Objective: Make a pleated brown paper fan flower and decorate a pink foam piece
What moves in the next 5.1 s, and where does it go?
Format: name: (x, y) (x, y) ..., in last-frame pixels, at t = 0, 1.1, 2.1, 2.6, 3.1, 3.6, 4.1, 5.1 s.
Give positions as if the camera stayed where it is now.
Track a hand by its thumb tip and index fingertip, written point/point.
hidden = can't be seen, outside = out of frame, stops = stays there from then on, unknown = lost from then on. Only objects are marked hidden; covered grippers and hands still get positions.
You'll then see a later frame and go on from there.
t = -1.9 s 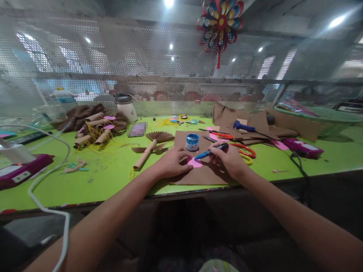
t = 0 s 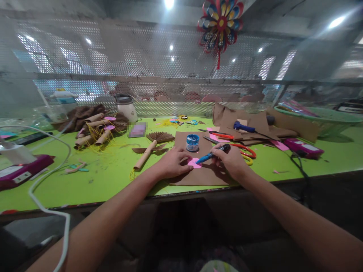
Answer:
blue marker with black cap: (213, 154) (210, 154) (214, 151) (215, 150) (215, 146) (211, 149) (212, 148) hidden
pink foam piece: (195, 163) (195, 163) (195, 163) (195, 163) (195, 163) (195, 162) (199, 157) hidden
left hand: (193, 168)/(194, 159) (191, 166)/(193, 161) (191, 166)/(192, 160) (191, 166)/(192, 160) (190, 166)/(189, 160) (189, 166)/(189, 159) (187, 157)/(188, 147) outside
right hand: (212, 151)/(213, 154) (209, 152)/(210, 155) (214, 148)/(215, 152) (215, 146)/(215, 151) (216, 143)/(215, 143) (206, 155)/(204, 149) (208, 156)/(204, 150) unknown

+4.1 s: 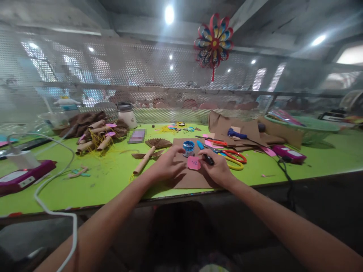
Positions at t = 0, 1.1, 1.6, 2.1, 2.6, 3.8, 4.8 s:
blue marker with black cap: (205, 155) hidden outside (227, 83) (195, 150) (211, 151) (203, 154)
pink foam piece: (194, 162) hidden (229, 5) (202, 97) hidden (190, 167) (190, 168)
left hand: (183, 163)/(184, 154) (327, 245)/(362, 246) unknown

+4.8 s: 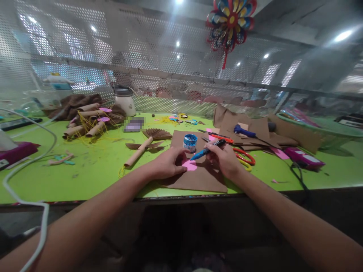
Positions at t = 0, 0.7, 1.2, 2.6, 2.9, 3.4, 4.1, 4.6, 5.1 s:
left hand: (187, 169)/(192, 155) (187, 170)/(193, 155) (187, 170)/(193, 154) (187, 170)/(191, 153) (186, 169)/(184, 164) stops

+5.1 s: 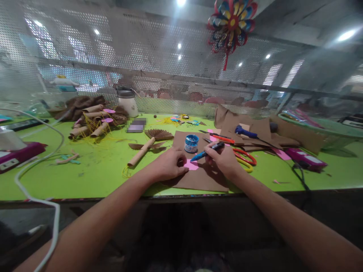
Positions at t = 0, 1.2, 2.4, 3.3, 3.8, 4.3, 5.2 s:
blue marker with black cap: (207, 152) (207, 152) (198, 132) (219, 127) (208, 151) (207, 152) (205, 152)
right hand: (205, 148)/(207, 153) (205, 148)/(207, 155) (193, 132)/(199, 136) (217, 123)/(218, 130) (206, 147)/(208, 153) (205, 148)/(206, 153) (202, 150)/(204, 154)

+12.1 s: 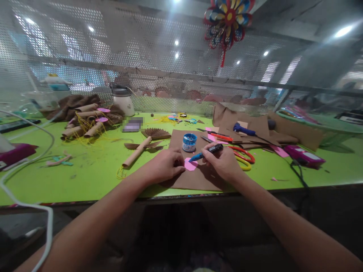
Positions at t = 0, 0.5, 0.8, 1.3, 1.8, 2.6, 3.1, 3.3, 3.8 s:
blue marker with black cap: (206, 153) (206, 152) (206, 153) (205, 153) (207, 152) (193, 129) (204, 125) (206, 127) (209, 152)
right hand: (203, 150)/(203, 153) (203, 149)/(203, 152) (202, 150)/(203, 153) (201, 150)/(202, 153) (203, 149)/(205, 153) (188, 131)/(192, 134) (201, 120)/(205, 126) (206, 121)/(207, 127) (208, 150)/(209, 153)

